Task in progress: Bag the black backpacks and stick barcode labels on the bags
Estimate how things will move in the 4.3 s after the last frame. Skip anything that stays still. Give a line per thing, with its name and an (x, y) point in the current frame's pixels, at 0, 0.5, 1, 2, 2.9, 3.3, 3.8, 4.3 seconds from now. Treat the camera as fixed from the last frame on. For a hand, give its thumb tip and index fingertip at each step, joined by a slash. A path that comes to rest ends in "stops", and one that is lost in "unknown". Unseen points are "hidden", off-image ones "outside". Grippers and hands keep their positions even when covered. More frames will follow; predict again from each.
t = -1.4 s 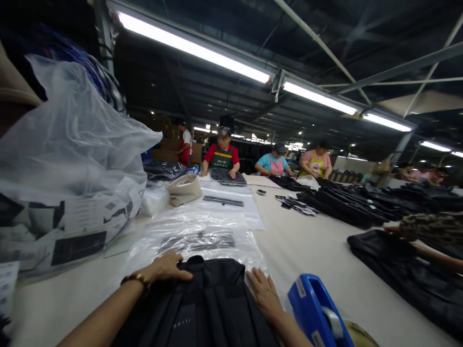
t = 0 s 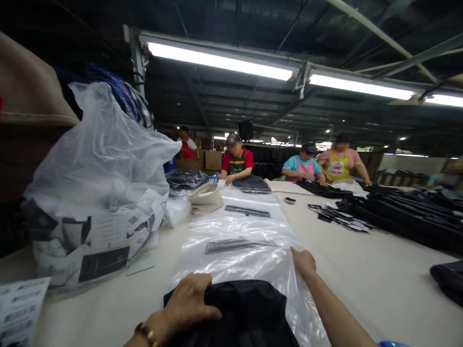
black backpack: (228, 323) outside outside (226, 341) outside stops
clear plastic packaging bag: (239, 251) (234, 250) (235, 249) (233, 245) (237, 241) (236, 245) (237, 246) (245, 239)
left hand: (218, 316)/(207, 295) (220, 312)/(209, 300) (217, 310)/(202, 302) (219, 319)/(204, 306) (215, 231)/(216, 231) (205, 256)/(205, 252) (209, 248)/(202, 252) (225, 252)/(221, 261)
right hand: (288, 243)/(293, 241) (255, 278)/(252, 267) (251, 280)/(249, 264) (246, 252)/(251, 257) (231, 244)/(242, 232) (261, 253)/(256, 253) (261, 253)/(263, 258) (230, 258)/(225, 252)

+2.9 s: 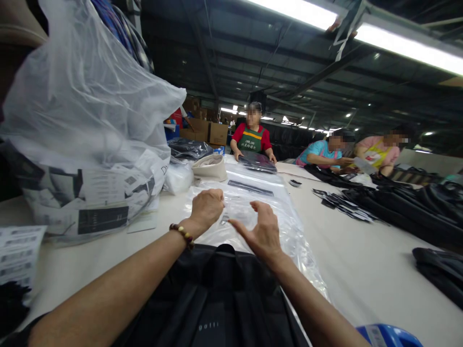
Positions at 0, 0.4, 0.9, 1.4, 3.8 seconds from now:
clear plastic packaging bag: (240, 215) (238, 220) (239, 221) (248, 215) (231, 222)
left hand: (219, 202)/(219, 203) (207, 226)/(207, 222) (212, 219)/(203, 222) (229, 224)/(224, 233) (144, 177)/(147, 181)
right hand: (236, 218)/(248, 206) (265, 229)/(260, 229) (268, 229)/(268, 234) (233, 230)/(228, 225) (309, 217)/(315, 220)

